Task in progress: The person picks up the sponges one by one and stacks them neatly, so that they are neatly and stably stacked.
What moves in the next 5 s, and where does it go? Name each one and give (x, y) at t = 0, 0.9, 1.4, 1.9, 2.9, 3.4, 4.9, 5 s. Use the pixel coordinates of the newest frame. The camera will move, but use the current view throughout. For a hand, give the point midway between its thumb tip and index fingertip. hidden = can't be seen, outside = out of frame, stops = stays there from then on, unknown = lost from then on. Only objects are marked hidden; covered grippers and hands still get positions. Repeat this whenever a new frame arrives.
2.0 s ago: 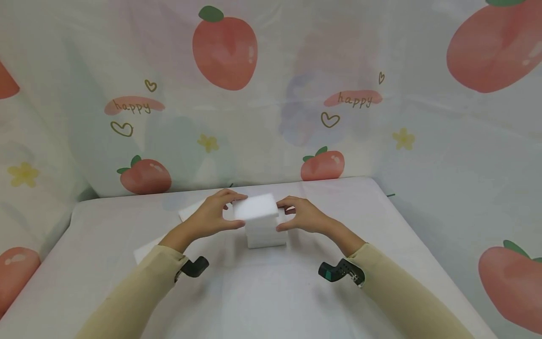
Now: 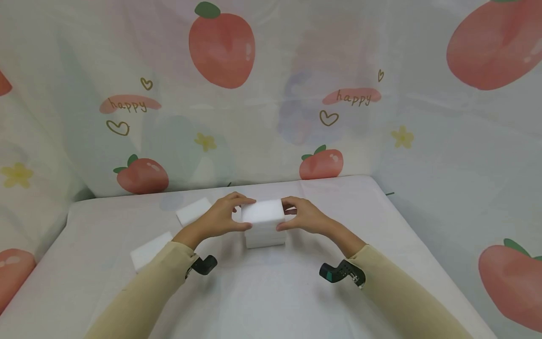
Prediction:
left hand: (263, 213) (265, 214) (265, 214) (262, 209) (199, 209) (200, 213) stops

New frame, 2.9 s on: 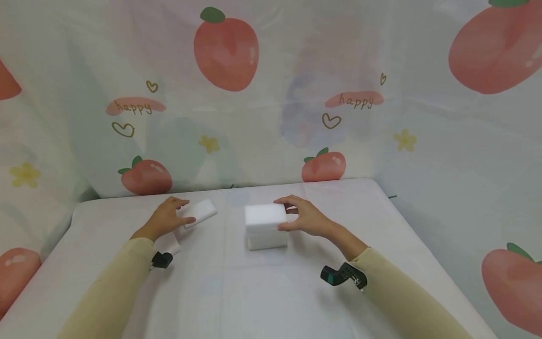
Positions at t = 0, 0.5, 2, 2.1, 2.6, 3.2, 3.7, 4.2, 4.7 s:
white rectangular sponge: (200, 213) (199, 212) (197, 212) (197, 212) (197, 210) (200, 210) (206, 208) (212, 205) (220, 201)
left hand: (202, 210) (203, 214) (201, 216) (200, 216) (201, 214) (204, 215) (211, 212) (217, 208) (225, 206)

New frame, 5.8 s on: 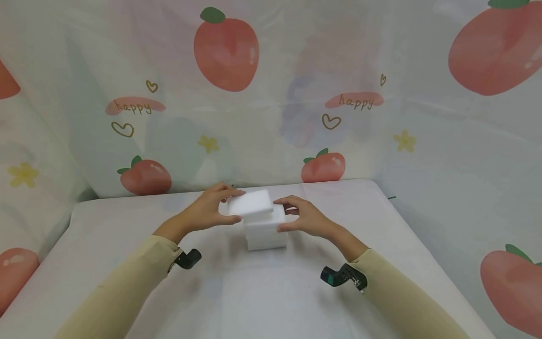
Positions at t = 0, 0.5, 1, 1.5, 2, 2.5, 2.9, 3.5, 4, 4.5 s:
white rectangular sponge: (251, 204) (257, 207) (263, 209) (265, 212) stops
left hand: (252, 206) (260, 208) (266, 209) (268, 212) (267, 212) (267, 213) (267, 212) (268, 211) (266, 212) (254, 211)

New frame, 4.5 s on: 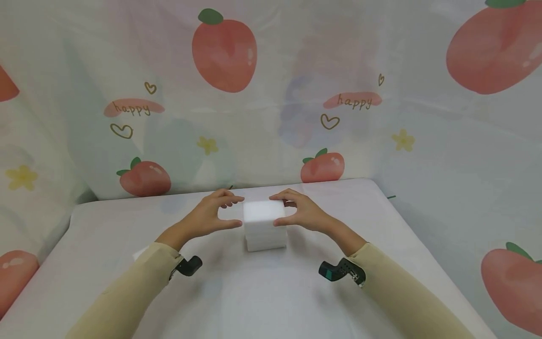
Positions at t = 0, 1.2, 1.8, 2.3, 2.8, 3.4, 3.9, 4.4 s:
white rectangular sponge: (140, 254) (140, 254) (158, 254) (157, 253) (158, 253) (162, 247) (171, 240) (183, 229)
left hand: (253, 212) (159, 249) (162, 256) (163, 257) (163, 257) (168, 249) (176, 241) (188, 229)

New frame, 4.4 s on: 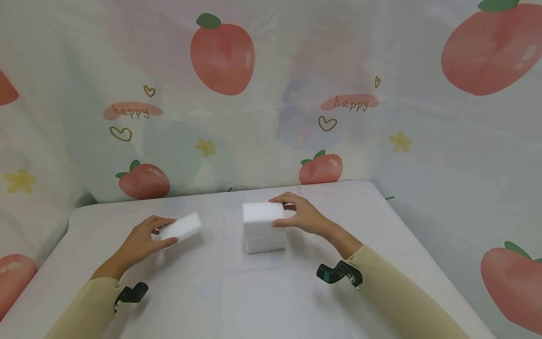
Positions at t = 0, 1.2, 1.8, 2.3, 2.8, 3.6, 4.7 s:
white rectangular sponge: (180, 229) (200, 213) (212, 205) (225, 203) (235, 200) (252, 198) (262, 202)
left hand: (187, 230) (205, 215) (217, 207) (230, 205) (241, 202) (257, 199) (267, 203)

